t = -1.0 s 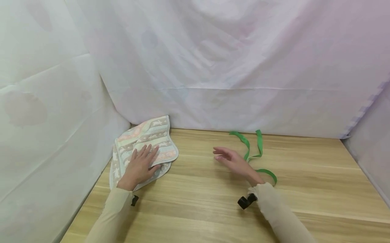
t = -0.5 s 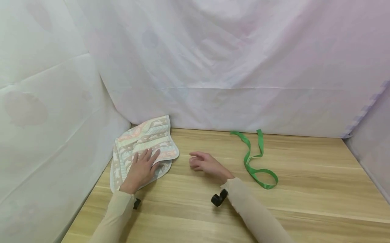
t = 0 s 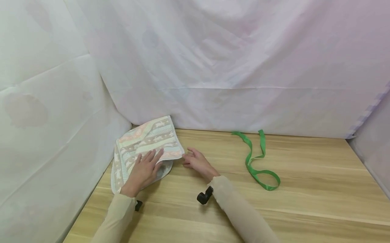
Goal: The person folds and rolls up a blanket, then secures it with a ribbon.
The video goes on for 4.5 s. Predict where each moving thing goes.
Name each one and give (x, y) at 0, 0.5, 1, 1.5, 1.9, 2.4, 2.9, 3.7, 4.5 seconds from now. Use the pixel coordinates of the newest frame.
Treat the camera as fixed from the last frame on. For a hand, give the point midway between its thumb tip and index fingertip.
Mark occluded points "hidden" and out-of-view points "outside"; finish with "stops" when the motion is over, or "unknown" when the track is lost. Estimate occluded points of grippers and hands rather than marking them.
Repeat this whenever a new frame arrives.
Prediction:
pastel striped baby blanket: (147, 148) (151, 149) (156, 154) (165, 159) (172, 163) (180, 165) stops
green ribbon: (252, 163) (252, 163) (252, 163) (252, 163) (252, 163) (252, 163) (252, 163) (221, 146) (232, 154)
left hand: (161, 158) (170, 163) (177, 169) (160, 161) (143, 158) (146, 160) stops
right hand: (185, 152) (190, 144) (194, 145) (202, 147) (210, 150) (219, 154) stops

